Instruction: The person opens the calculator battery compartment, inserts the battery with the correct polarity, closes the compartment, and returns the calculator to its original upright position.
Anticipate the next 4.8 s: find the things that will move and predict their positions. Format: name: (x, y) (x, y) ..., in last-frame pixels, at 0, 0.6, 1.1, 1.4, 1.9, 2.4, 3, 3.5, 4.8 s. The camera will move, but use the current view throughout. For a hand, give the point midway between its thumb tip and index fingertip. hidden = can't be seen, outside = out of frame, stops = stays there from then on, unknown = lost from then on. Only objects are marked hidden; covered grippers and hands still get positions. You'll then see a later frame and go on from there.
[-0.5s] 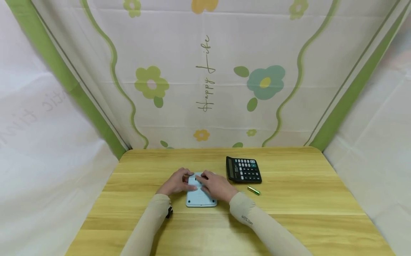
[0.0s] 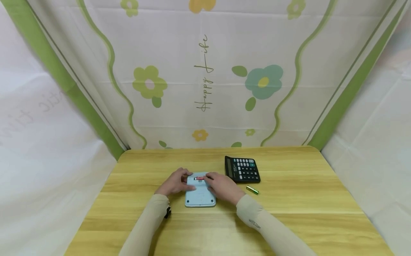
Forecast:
light blue battery cover: hidden hidden hidden (235, 196) (235, 196) (235, 195) (233, 192) (233, 187) (232, 182)
right hand: (205, 185) (205, 185) (205, 186) (214, 181) (231, 194) (234, 199) (233, 197) (230, 192) (230, 184)

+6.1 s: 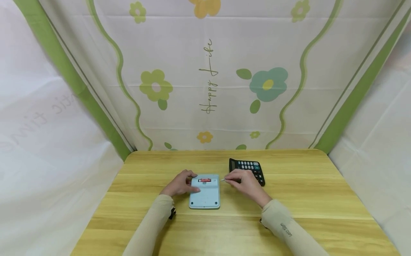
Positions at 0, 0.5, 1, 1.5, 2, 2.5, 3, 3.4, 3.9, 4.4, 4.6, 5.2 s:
light blue battery cover: (225, 180) (208, 180) (205, 179) stops
right hand: (226, 182) (209, 182) (202, 180) (201, 183) (201, 183) (202, 185) (202, 186) (202, 187) (203, 187) (203, 187) (204, 187) (208, 186)

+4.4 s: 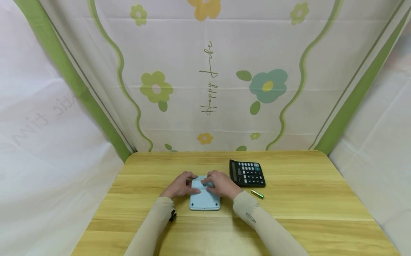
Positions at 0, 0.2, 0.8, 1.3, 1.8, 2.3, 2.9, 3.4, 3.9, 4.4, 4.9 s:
light blue calculator: (205, 194) (204, 194) (205, 193) (204, 192) (202, 189) (204, 186) (205, 186) (206, 187) (208, 183) (208, 181) (208, 178)
left hand: (198, 186) (198, 186) (195, 184) (196, 180) (199, 173) (204, 171) (208, 175) (210, 180) (209, 184) (207, 185) (204, 184)
right hand: (203, 188) (204, 188) (209, 187) (209, 185) (210, 180) (213, 173) (214, 169) (216, 174) (219, 181) (220, 186) (220, 188)

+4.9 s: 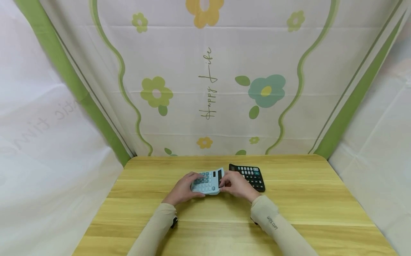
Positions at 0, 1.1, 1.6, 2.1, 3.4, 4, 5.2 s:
light blue calculator: (207, 182) (209, 180) (211, 179) stops
left hand: (204, 188) (205, 187) (206, 185) (208, 184) (232, 187) (233, 188) (241, 190)
right hand: (220, 191) (221, 187) (232, 179) (233, 184) (260, 169) (257, 168) (264, 168)

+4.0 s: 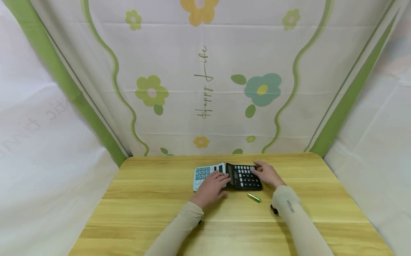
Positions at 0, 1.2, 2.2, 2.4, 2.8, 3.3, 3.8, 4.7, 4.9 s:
black calculator: (245, 177) (251, 177) (258, 180) (261, 182) (264, 186) (266, 193) stops
left hand: (230, 187) (238, 189) (245, 185) (248, 183) (252, 181) (259, 182) (251, 182) stops
right hand: (254, 167) (261, 167) (271, 174) (275, 179) (281, 189) (283, 202) (284, 204) (282, 197) (281, 192)

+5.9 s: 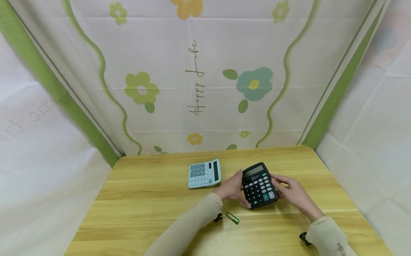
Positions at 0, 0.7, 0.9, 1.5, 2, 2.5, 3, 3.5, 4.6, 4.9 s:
black calculator: (259, 186) (257, 186) (257, 185) (256, 185) (255, 186) (258, 191) (257, 192) (255, 193) (252, 195) (252, 195)
left hand: (247, 188) (250, 190) (252, 189) (255, 187) (255, 184) (253, 186) (251, 188) (247, 190) (240, 197) (240, 198)
right hand: (273, 179) (267, 178) (265, 177) (258, 177) (259, 176) (257, 179) (255, 182) (256, 187) (256, 192) (256, 192)

